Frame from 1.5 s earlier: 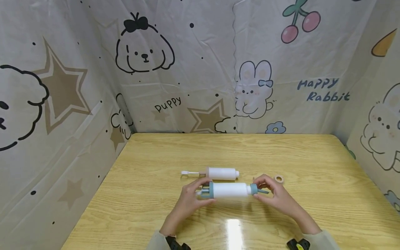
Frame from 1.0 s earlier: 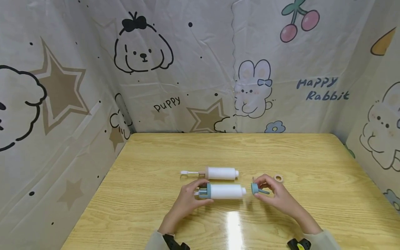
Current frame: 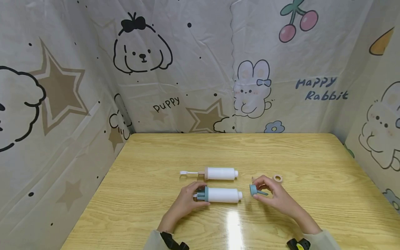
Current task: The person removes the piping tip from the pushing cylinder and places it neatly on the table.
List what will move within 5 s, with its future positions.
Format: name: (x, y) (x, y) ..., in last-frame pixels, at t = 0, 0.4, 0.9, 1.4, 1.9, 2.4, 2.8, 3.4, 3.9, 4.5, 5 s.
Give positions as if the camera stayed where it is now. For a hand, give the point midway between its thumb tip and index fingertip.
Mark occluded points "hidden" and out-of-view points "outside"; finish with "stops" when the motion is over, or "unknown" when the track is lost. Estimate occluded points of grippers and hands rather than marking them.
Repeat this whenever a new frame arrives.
blue piping tip: (261, 192) (260, 192) (252, 192) (239, 192) (235, 192) (233, 191) (233, 192) (223, 195) (223, 193) stops
blue screw ring: (253, 190) (253, 189) (244, 189) (232, 191) (229, 191) (227, 190) (227, 191) (228, 195) (228, 193) (230, 191) (236, 190)
left hand: (209, 192) (208, 188) (215, 186) (224, 190) (226, 191) (225, 189) (225, 191) (225, 193) (224, 192) (224, 192) (221, 189)
right hand: (251, 188) (251, 188) (243, 188) (231, 190) (230, 189) (237, 191) (236, 192) (234, 195) (231, 189) (228, 190) (234, 188)

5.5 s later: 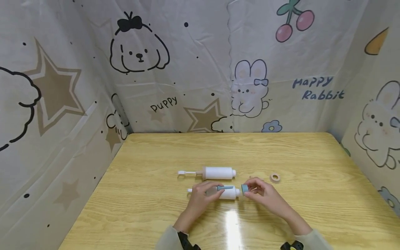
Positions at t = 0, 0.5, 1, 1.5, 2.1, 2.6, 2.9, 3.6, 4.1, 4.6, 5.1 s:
blue piping tip: (224, 187) (235, 188) (247, 190) (256, 192) (259, 193) (260, 194) (261, 194) (266, 194) stops
blue screw ring: (245, 190) (260, 189) (272, 189) (281, 190) (282, 191) (283, 195) stops
left hand: (223, 187) (234, 188) (244, 189) (253, 190) (256, 191) (257, 192) (259, 193) (264, 192) (261, 193) (259, 195) (263, 192)
right hand: (242, 187) (258, 187) (269, 187) (279, 188) (279, 189) (279, 194) stops

